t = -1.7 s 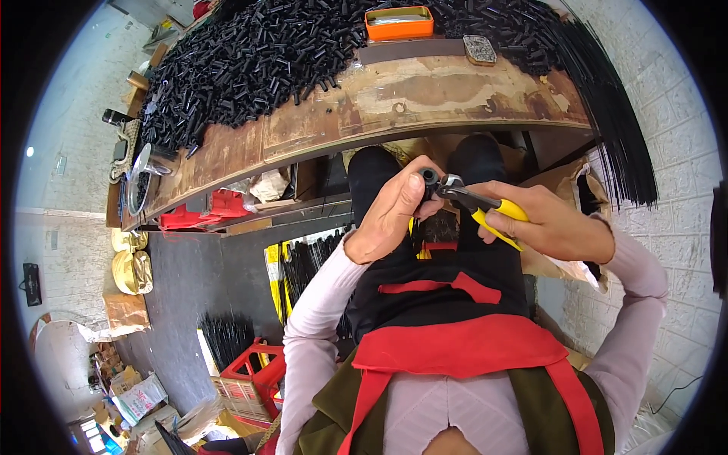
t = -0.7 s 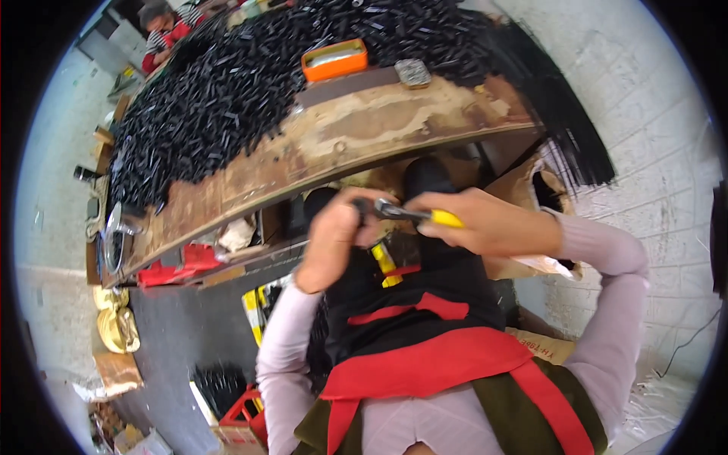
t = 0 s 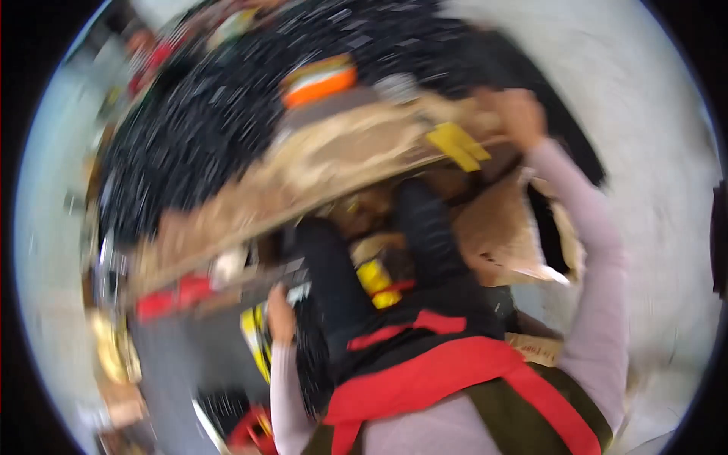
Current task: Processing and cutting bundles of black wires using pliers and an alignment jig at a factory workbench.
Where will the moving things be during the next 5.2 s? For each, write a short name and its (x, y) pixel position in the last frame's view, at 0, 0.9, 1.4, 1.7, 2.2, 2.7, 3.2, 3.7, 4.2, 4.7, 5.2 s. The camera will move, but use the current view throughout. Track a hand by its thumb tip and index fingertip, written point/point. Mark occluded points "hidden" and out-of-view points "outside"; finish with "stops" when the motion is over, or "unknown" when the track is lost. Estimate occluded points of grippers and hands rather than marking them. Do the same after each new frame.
bundle of long black ribs: hidden hidden hidden hidden (275, 133) (371, 108) (330, 123) (330, 134) (338, 165) (361, 169) (346, 183)
left hand: (286, 292)/(288, 282) (402, 274)/(405, 263) (428, 279)/(433, 272) (439, 192)/(437, 167) (298, 201)/(318, 184) (372, 185)/(392, 172) (349, 169)/(359, 159) (346, 206)/(357, 182) (316, 171)/(362, 155) (335, 153)/(376, 144) (309, 128)/(340, 131)
right hand: (504, 111)/(512, 107) (559, 80)/(565, 82) unknown

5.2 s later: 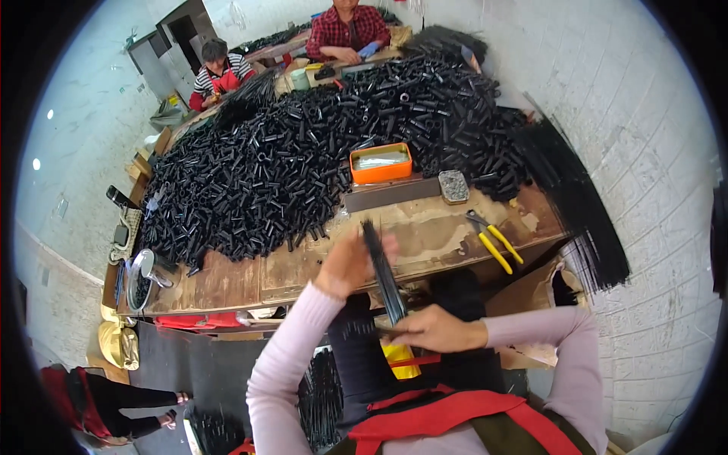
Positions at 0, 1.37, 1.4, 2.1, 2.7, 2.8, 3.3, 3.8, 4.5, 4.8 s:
bundle of long black ribs: (384, 279) (382, 250) (384, 245) (390, 266) (396, 245) (395, 240) (393, 230) (388, 229) (391, 259) (392, 258)
thin silver wire: hidden hidden hidden hidden hidden hidden hidden (370, 144) (398, 222) (400, 220)
left hand: (354, 220)/(382, 226) (381, 275)/(383, 258) (383, 273)/(385, 257) (395, 306)/(397, 297) (410, 284)/(418, 267) (408, 283)/(416, 265) (409, 276)/(415, 256) (405, 256)/(397, 222) (388, 234)/(392, 217) (392, 235)/(394, 218)
right hand: (395, 343)/(387, 333) (393, 271)/(385, 261) (400, 256)/(392, 250) (371, 225)/(361, 253) (405, 144)/(399, 145) (423, 138)/(415, 138) (388, 154)/(388, 152) (386, 146)/(383, 143) (441, 243)/(401, 224) (445, 230)/(409, 218)

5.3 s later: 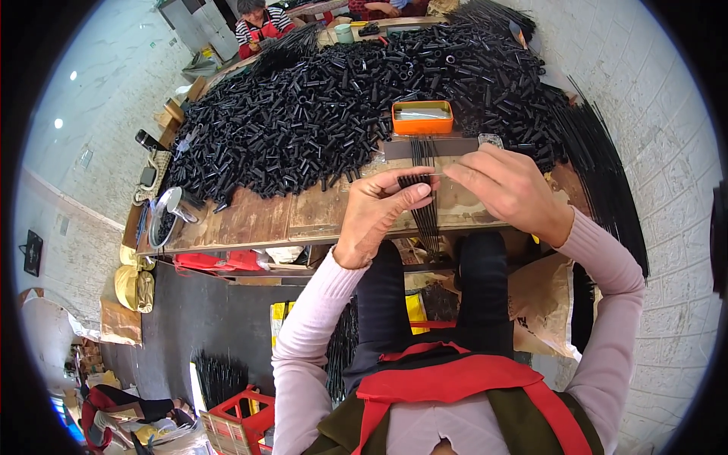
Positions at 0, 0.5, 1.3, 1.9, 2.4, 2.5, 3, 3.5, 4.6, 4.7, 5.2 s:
bundle of long black ribs: (424, 207) (428, 212) (429, 195) (428, 184) (428, 185) (427, 185) hidden hidden hidden hidden (430, 185)
thin silver wire: (439, 174) (435, 183) (430, 192) (456, 243) (432, 225) (429, 229) hidden hidden hidden hidden (447, 239)
left hand: (425, 188)/(430, 169) (431, 197)/(434, 176) (432, 242)/(440, 200) (432, 251)/(456, 201) (438, 243)/(450, 200) (438, 244)/(449, 201) unknown
right hand: (474, 186)/(456, 169) (461, 194)/(446, 177) (473, 160)/(470, 156) (428, 108)/(429, 109) (452, 139)/(449, 137) (450, 139)/(449, 137) (452, 143)/(439, 137) (452, 143)/(438, 138) (436, 139)/(434, 136) (444, 138)/(444, 134) (423, 114)/(423, 113)

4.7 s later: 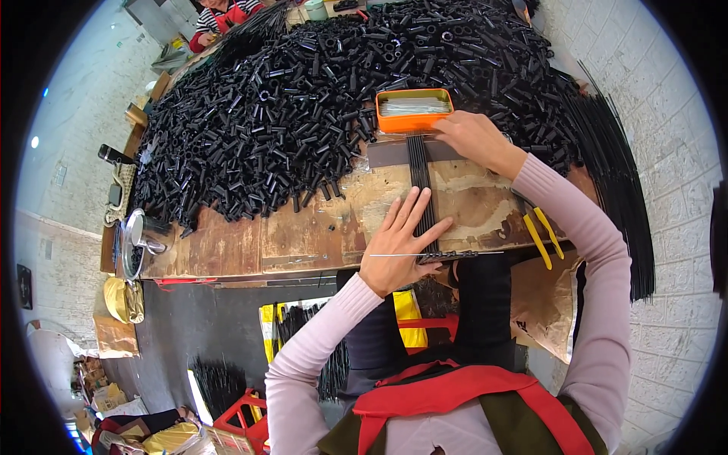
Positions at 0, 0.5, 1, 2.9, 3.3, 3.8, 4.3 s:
bundle of long black ribs: hidden (426, 198) (425, 255) stops
thin silver wire: hidden (447, 264) (419, 381) (438, 361) (438, 358) (439, 354) (439, 350)
right hand: (441, 136)/(440, 130) (413, 104)/(413, 102) (443, 132)/(431, 130) (445, 136)/(439, 135) (443, 134)/(435, 133) (434, 136)/(429, 133) (435, 134)/(426, 129)

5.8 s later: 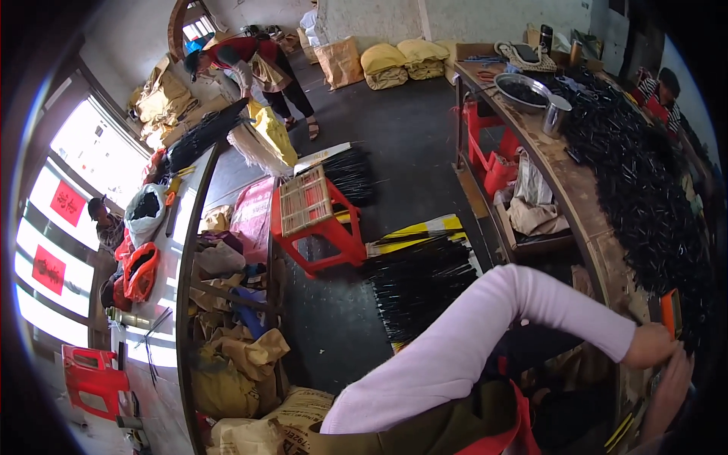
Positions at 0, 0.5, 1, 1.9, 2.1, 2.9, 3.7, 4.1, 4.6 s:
bundle of long black ribs: hidden (651, 392) (592, 390) (589, 364) (587, 363) (590, 367) (569, 380) (572, 381) (532, 404)
left hand: (658, 360)/(661, 351) (607, 391)/(637, 373) (521, 400)/(535, 396) (668, 288)/(669, 286) (676, 307)/(679, 296) (657, 281)/(664, 277) (654, 330)/(658, 327) (651, 349)/(656, 340) (659, 297)/(665, 285)

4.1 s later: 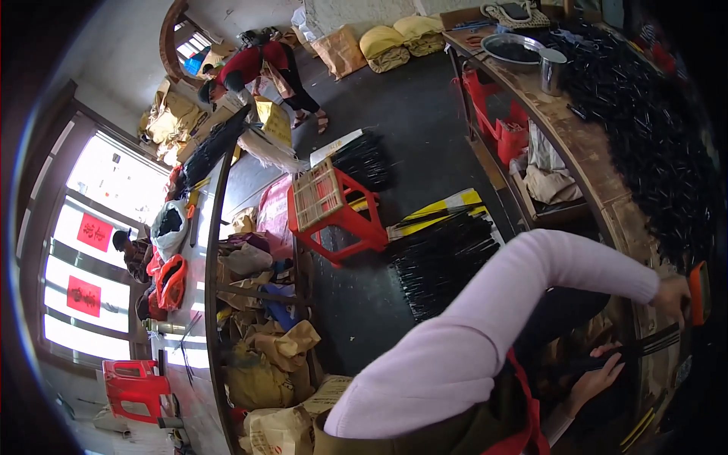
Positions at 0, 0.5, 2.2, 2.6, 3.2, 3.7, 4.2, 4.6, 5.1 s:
bundle of long black ribs: (591, 363) (543, 392) (546, 390) (545, 390) (589, 372) (598, 364) (594, 367) (547, 388) (550, 385)
black plastic tube hub: hidden hidden (604, 326) (603, 325) (597, 326) (594, 314) (594, 321) (597, 324) (601, 328)
left hand: (677, 324)/(682, 313) (677, 271)/(685, 254) (602, 321)/(605, 322) (600, 322)/(604, 323) (612, 341)/(609, 344) (611, 324)/(608, 336) (604, 345)/(608, 333) (596, 332)/(599, 321) (594, 333)/(599, 326)
right hand: (618, 352)/(618, 339) (577, 356)/(577, 350) (576, 357)/(575, 352) (576, 357)/(575, 353) (581, 367)/(581, 361) (588, 361)/(587, 355) (586, 362)/(584, 357) (580, 355)/(584, 349) (580, 358)/(579, 352)

